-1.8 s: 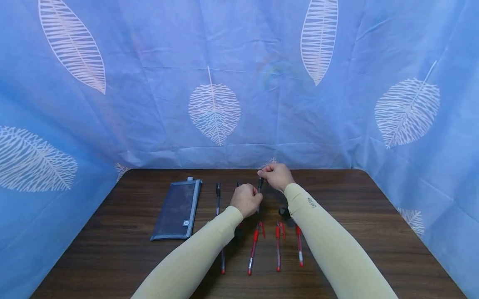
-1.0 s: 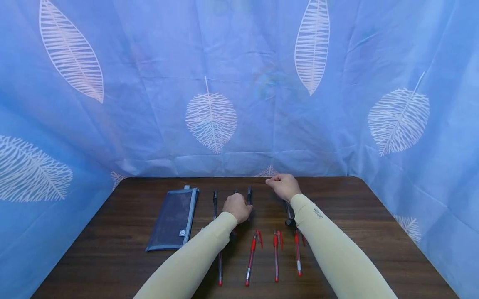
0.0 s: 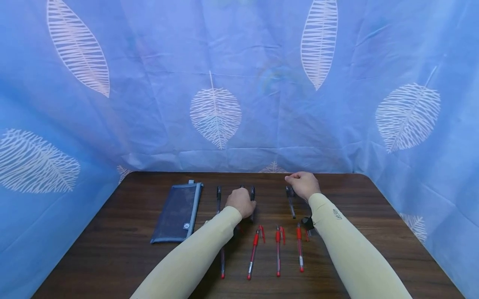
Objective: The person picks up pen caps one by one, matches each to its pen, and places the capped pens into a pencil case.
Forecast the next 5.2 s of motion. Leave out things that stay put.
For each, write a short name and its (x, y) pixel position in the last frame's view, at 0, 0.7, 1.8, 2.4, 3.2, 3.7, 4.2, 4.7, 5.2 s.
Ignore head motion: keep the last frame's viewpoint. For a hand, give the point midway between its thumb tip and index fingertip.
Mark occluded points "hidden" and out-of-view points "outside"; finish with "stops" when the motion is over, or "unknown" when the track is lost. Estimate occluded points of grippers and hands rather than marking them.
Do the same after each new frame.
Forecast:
black gel pen: (290, 203) (290, 203) (291, 202) (291, 199) (288, 199) (283, 195) (278, 194) stops
left hand: (258, 207) (275, 205) (297, 206) (300, 205) (295, 205) (290, 203) (282, 201) stops
right hand: (293, 179) (304, 183) (307, 185) (306, 185) (307, 187) (301, 191) (295, 193) (293, 192) (292, 183)

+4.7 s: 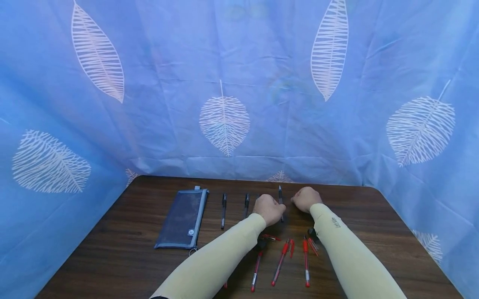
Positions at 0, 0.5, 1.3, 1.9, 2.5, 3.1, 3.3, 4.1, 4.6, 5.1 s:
black gel pen: (281, 203) (280, 205) (283, 204) (284, 204) (285, 204) (285, 204) (285, 203) (278, 208) (273, 210) (271, 209)
black pen cap: (293, 200) (294, 193) (287, 184) (286, 190) (287, 193) (288, 192) (287, 192) (278, 197) stops
left hand: (286, 211) (286, 213) (288, 215) (289, 213) (291, 213) (291, 211) (291, 211) (282, 215) (280, 218) (276, 219)
right hand: (300, 202) (299, 192) (293, 180) (291, 183) (292, 184) (293, 181) (293, 181) (294, 186) (293, 189) (289, 189)

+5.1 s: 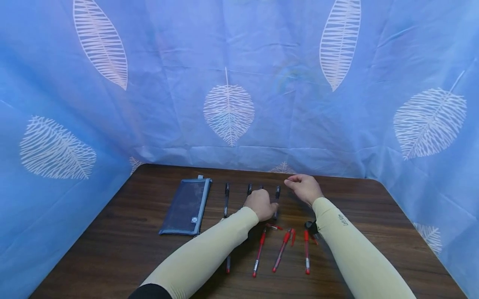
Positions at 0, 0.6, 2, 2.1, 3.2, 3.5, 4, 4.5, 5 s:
red gel pen: (228, 262) (228, 262) (227, 246) (226, 245) (219, 243) (219, 241) (224, 236) stops
red pen cap: hidden (244, 222) (244, 222) (244, 222) (240, 219) (242, 210) (238, 202) (236, 205) (234, 208)
left hand: (279, 210) (250, 229) (231, 247) (231, 245) (226, 242) (228, 240) (235, 237) (236, 235) (237, 233)
right hand: (292, 181) (277, 186) (254, 205) (252, 208) (247, 223) (247, 214) (244, 199) (242, 200) (240, 202)

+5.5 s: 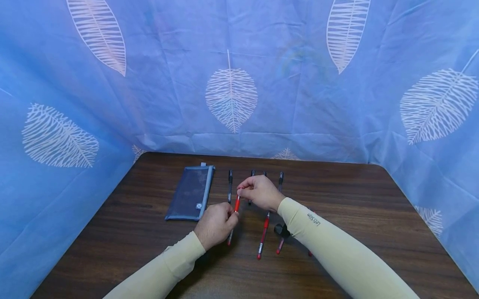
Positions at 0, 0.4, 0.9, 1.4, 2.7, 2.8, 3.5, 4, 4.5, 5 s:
red gel pen: (234, 218) (235, 217) (237, 221) (233, 223) (231, 231) (231, 232) (233, 225) stops
red pen cap: (238, 197) (239, 196) (240, 196) (237, 199) (230, 208) stops
left hand: (242, 217) (244, 215) (244, 217) (240, 221) (233, 229) (234, 227) (267, 231) (273, 235) (270, 237) (265, 236)
right hand: (244, 192) (244, 192) (245, 192) (248, 193) (266, 190) (267, 190) (272, 190) (277, 191) (278, 196) (278, 203)

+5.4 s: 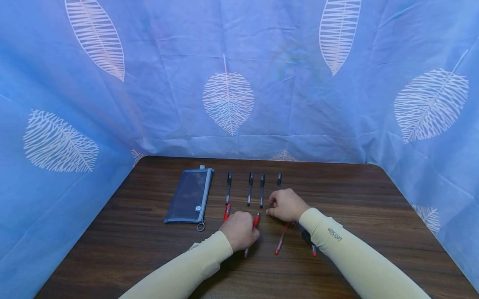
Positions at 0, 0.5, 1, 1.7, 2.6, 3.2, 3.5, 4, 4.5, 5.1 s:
red gel pen: (253, 234) (250, 232) (250, 230) (254, 222) (256, 219) (257, 218) (257, 217) (257, 217) (256, 218) (249, 222)
red pen cap: (269, 212) (269, 209) (269, 202) (270, 191) (263, 191) (260, 197) (261, 197) (260, 197) (259, 197) (252, 203)
left hand: (259, 236) (255, 234) (255, 231) (261, 224) (263, 222) (263, 220) (265, 219) (265, 217) (264, 217) (255, 224)
right hand: (274, 209) (274, 211) (274, 201) (277, 184) (271, 185) (267, 192) (267, 191) (266, 191) (264, 191) (268, 193)

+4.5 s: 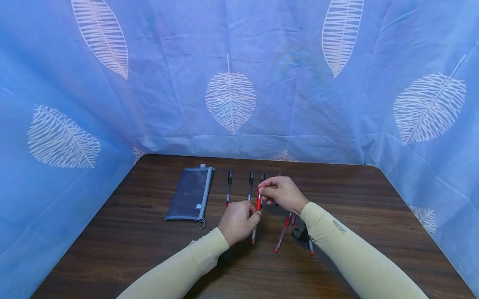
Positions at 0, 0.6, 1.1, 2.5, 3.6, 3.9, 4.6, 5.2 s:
red gel pen: (257, 216) (250, 221) (244, 225) (241, 219) stops
red pen cap: (260, 196) (253, 201) (247, 207) stops
red gel pen: (284, 233) (284, 233) (284, 233) (283, 232) (277, 229) (273, 226) stops
left hand: (265, 216) (256, 222) (250, 228) (287, 234) (283, 236) (278, 232) stops
right hand: (265, 190) (269, 192) (282, 191) (299, 191) (300, 206) (298, 213) (299, 221) (300, 222)

